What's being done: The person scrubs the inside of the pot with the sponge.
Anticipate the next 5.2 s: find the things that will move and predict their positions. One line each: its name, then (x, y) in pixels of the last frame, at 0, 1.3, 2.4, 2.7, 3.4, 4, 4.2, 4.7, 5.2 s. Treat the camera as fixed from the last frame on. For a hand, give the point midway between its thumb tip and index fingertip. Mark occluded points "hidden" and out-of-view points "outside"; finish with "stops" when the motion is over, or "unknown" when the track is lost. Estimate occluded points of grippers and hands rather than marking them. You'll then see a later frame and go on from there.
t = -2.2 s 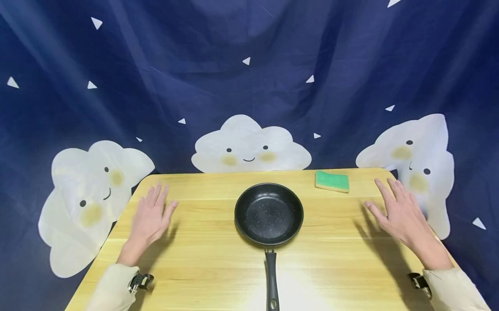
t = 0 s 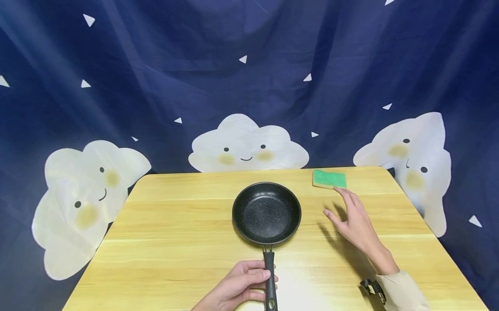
green and yellow sponge: (329, 180) (329, 180) (327, 179) (327, 179) (324, 181) (320, 182) (314, 182) (304, 186) (283, 193)
right hand: (330, 200) (324, 180) (320, 178) (320, 178) (321, 178) (315, 179) (310, 179) (299, 185) (278, 193)

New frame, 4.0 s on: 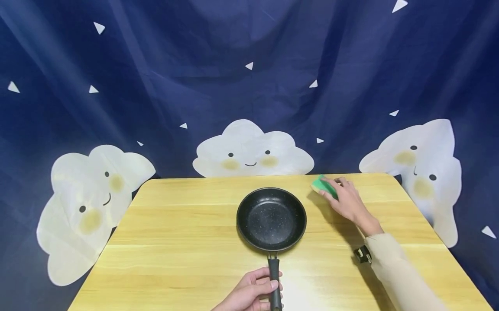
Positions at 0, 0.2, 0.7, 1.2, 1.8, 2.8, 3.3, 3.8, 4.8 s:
green and yellow sponge: (326, 188) (320, 188) (309, 192) (288, 200) (281, 214) (278, 227) (273, 235) (268, 236) (260, 235)
right hand: (321, 184) (316, 185) (304, 191) (283, 199) (275, 216) (276, 229) (270, 237) (265, 238) (255, 235)

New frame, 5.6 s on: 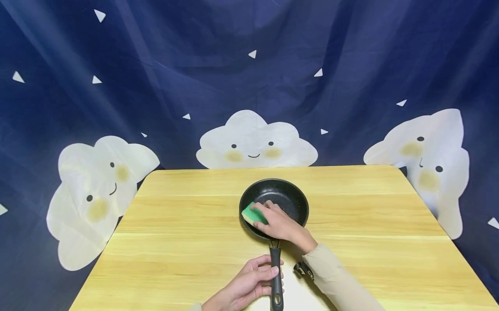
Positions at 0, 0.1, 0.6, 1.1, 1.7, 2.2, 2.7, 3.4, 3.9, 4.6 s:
green and yellow sponge: (257, 216) (256, 214) (255, 208) (258, 204) (270, 201) (280, 201) (286, 203) (285, 210) (282, 217) (267, 226)
right hand: (250, 217) (250, 216) (250, 210) (254, 206) (265, 203) (275, 203) (282, 206) (284, 215) (281, 221) (265, 229)

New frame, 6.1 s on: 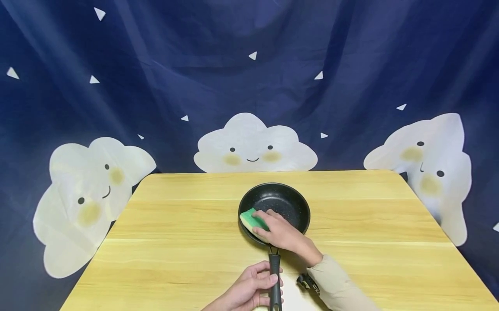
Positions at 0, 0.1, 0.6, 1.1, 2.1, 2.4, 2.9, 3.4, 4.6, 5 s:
green and yellow sponge: (256, 223) (255, 221) (254, 217) (254, 211) (265, 203) (273, 202) (280, 205) (282, 214) (270, 226) (264, 229)
right hand: (251, 223) (251, 222) (249, 220) (250, 214) (262, 207) (270, 206) (278, 208) (281, 218) (268, 230) (261, 233)

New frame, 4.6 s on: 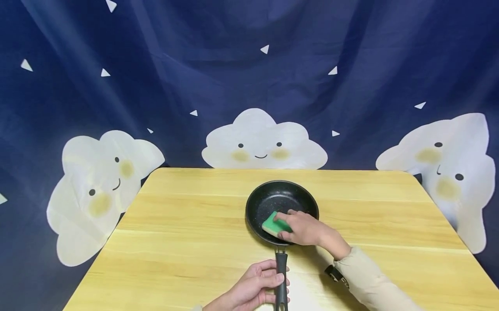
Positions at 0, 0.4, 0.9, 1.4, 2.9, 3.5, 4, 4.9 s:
green and yellow sponge: (278, 225) (271, 228) (265, 227) (260, 221) (268, 200) (281, 199) (288, 203) (290, 217)
right hand: (275, 229) (268, 231) (260, 227) (254, 217) (265, 203) (278, 203) (285, 206) (288, 220)

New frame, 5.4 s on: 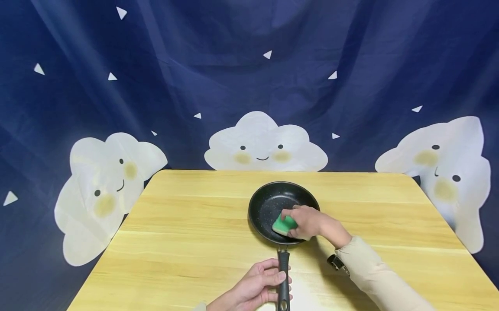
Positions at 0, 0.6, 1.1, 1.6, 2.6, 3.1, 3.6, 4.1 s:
green and yellow sponge: (287, 226) (279, 230) (271, 228) (263, 222) (264, 205) (270, 201) (277, 199) (285, 201)
right hand: (285, 230) (274, 233) (266, 229) (257, 220) (261, 207) (266, 204) (274, 202) (282, 204)

